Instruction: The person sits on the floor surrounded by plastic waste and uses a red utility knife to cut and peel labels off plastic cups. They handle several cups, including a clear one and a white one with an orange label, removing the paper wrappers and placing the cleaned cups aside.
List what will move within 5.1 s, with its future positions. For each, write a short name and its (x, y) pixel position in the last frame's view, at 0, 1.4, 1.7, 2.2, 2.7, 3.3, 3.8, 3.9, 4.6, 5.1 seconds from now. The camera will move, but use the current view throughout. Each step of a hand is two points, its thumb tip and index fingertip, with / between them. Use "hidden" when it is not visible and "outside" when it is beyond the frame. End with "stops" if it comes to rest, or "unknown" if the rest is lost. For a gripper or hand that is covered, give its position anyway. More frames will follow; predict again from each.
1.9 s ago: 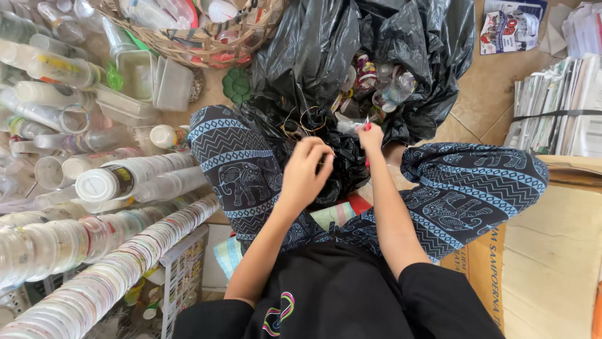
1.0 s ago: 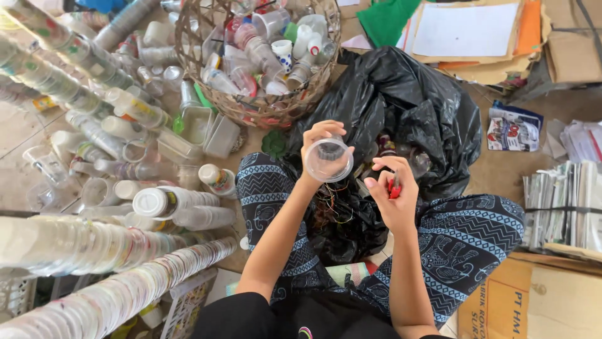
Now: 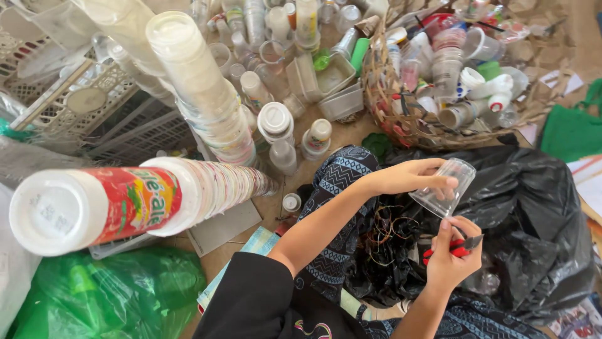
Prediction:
red utility knife: (451, 249) (440, 185) (441, 180) (460, 163) (396, 142) (357, 148) (394, 191) (400, 197) (484, 292) (409, 241)
clear plastic cup: (444, 187) (385, 132) (391, 138) (408, 125) (370, 133) (352, 143) (368, 130) stops
left hand: (448, 184)/(455, 183) (398, 154)/(390, 130) (401, 159)/(396, 134) (415, 158)/(401, 121) (445, 186)/(447, 165) (436, 170)/(438, 152) (467, 156)/(464, 136) (476, 179)/(479, 166) (472, 231)/(478, 227) (455, 230)/(459, 224)
right hand: (445, 222)/(451, 224) (420, 168)/(437, 155) (409, 169)/(422, 157) (426, 152)/(443, 142) (377, 139)/(384, 136) (350, 155)/(353, 148) (400, 166)/(408, 154) (414, 173)/(421, 162) (477, 256)/(478, 249) (403, 243)/(410, 239)

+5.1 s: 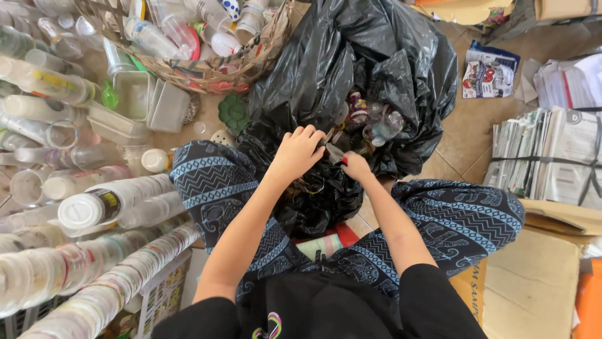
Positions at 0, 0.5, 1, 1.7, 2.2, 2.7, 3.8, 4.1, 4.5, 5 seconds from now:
red utility knife: (342, 159) (351, 166) (367, 137) (348, 162) (359, 142) (344, 139) (296, 170) (268, 177) (215, 215) (200, 211)
white cup with brown printed label: hidden (336, 154) (310, 108) (283, 157) (297, 149) (303, 150) (263, 145) (223, 160) (139, 229) (48, 256)
left hand: (322, 149)/(321, 140) (315, 138)/(314, 129) (310, 150)/(267, 84) (301, 140)/(277, 116) (244, 139)/(296, 96) (277, 119)/(298, 101) (248, 104)/(264, 102) (210, 129)/(214, 116) (136, 200)/(131, 192) (94, 205)/(62, 217)
right hand: (340, 166)/(343, 157) (336, 166)/(339, 160) (327, 135)/(326, 135) (311, 156)/(333, 154) (322, 142)/(332, 128) (314, 135)/(331, 137) (263, 170)/(271, 153) (246, 175)/(252, 170) (195, 224)/(193, 220) (165, 198)/(156, 196)

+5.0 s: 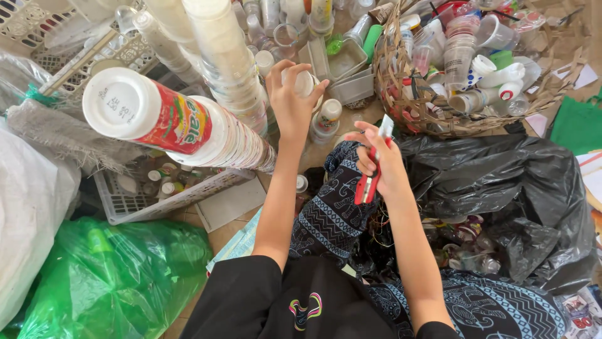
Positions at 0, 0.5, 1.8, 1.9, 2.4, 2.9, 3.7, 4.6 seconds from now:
red utility knife: (373, 165) (376, 157) (444, 196) (444, 197) (442, 200) (449, 197) (425, 182) (440, 201)
clear plastic cup: hidden hidden (370, 116) (370, 116) (370, 116) (372, 125) (386, 129) (296, 131)
white cup with brown printed label: (301, 85) (293, 75) (299, 81) (297, 80) (298, 97) stops
left hand: (324, 84)/(309, 70) (309, 72)/(300, 62) (309, 78)/(307, 74) (307, 78)/(305, 68) (319, 86)/(312, 71) (383, 145)/(385, 139) (382, 139)/(390, 138) (306, 133)/(299, 120)
right hand: (371, 134)/(359, 124) (381, 124)/(370, 114) (465, 168)/(456, 158) (465, 168)/(457, 158) (461, 172)/(453, 164) (463, 170)/(454, 163) (433, 155)/(421, 152) (459, 170)/(447, 165)

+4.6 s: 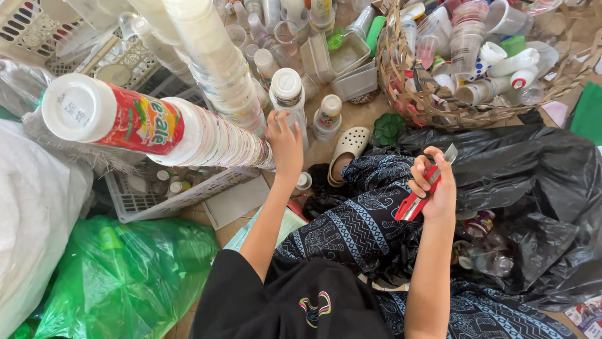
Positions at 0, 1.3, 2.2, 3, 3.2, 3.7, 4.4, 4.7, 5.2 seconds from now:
red utility knife: (424, 186) (427, 182) (431, 183) (420, 180) (420, 181) (421, 185) (428, 188) (430, 190) (536, 253)
clear plastic cup: (288, 122) (296, 128) (304, 133) (325, 139) (325, 140) (326, 145) (314, 136) (316, 135) (353, 134)
short stack of clear cups: (296, 134) (296, 134) (314, 141) (324, 145) (324, 146) (326, 150) (318, 142) (320, 143) (358, 142)
left hand: (296, 124)/(288, 111) (302, 131)/(297, 122) (319, 136)/(300, 120) (334, 142)/(327, 131) (335, 143)/(327, 131) (336, 147)/(329, 136) (329, 144)/(319, 126) (329, 148)/(318, 124) (363, 158)/(350, 132)
right hand: (441, 156)/(430, 151) (444, 151)/(432, 147) (452, 153)/(438, 148) (437, 153)/(425, 149) (436, 153)/(424, 150) (436, 157)/(424, 153) (450, 163)/(437, 156) (450, 163)/(438, 158) (596, 239)/(580, 223)

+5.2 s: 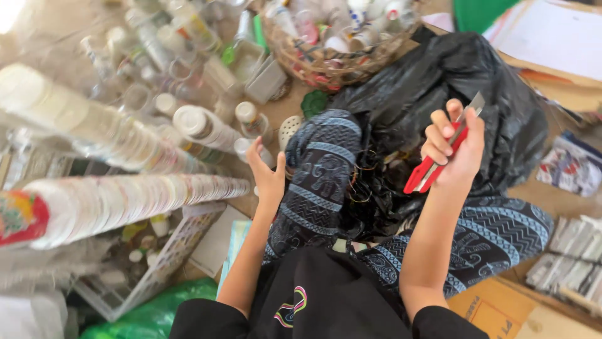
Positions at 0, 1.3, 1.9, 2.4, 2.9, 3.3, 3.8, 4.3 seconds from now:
red utility knife: (442, 149) (538, 177) (484, 140) (448, 137) (456, 135) (449, 129) (439, 129) (428, 136)
white cup with yellow-orange label: hidden (398, 152) (448, 124) (431, 129) (431, 124) (426, 119) (422, 117) (406, 123)
round yellow film lid: hidden hidden (456, 121) (439, 127) (444, 121) (437, 116) (430, 118) (413, 128)
left hand: (282, 151)/(258, 136) (391, 154)/(391, 153) (434, 129)/(445, 124) (427, 129)/(433, 116) (423, 158)/(439, 108) (413, 144)/(431, 108) (415, 108)/(418, 103) (393, 100)/(395, 110)
right hand: (475, 110)/(454, 105) (580, 148)/(572, 148) (444, 138)/(481, 108) (414, 135)/(445, 107) (425, 126)/(452, 107) (413, 128)/(444, 98) (409, 123)/(449, 102) (393, 140)/(423, 109)

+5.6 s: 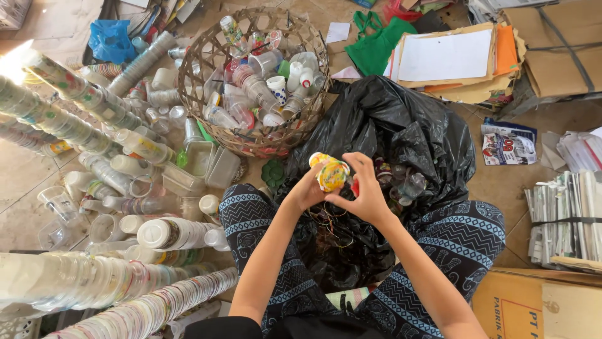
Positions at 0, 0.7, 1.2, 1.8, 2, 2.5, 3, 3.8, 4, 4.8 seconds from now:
red utility knife: (357, 186) (350, 196) (355, 198) (374, 194) (373, 190) (373, 190) (375, 188) (367, 215) (372, 210) (359, 191)
white cup with yellow-orange label: (327, 170) (313, 161) (319, 166) (320, 165) (319, 166) (318, 170) (304, 164) (298, 164) (306, 167) (322, 169)
round yellow film lid: (332, 175) (316, 168) (324, 174) (326, 170) (325, 171) (325, 173) (330, 174) (323, 212) (316, 205) (316, 205)
left hand: (324, 158)/(336, 171) (307, 145)/(319, 151) (321, 156)/(324, 150) (320, 152)/(320, 147) (319, 152)/(319, 148) (320, 156)/(319, 152) (302, 150)/(304, 148) (292, 146)/(293, 147) (300, 149)/(302, 151) (305, 147)/(319, 146)
right hand: (327, 196)/(345, 155) (334, 194)/(340, 185) (332, 193)/(340, 190) (340, 183)/(348, 186) (340, 179)/(348, 185) (340, 182)/(343, 175) (349, 181)/(338, 173) (337, 217)/(333, 206) (337, 211)/(341, 192) (338, 177)/(343, 172)

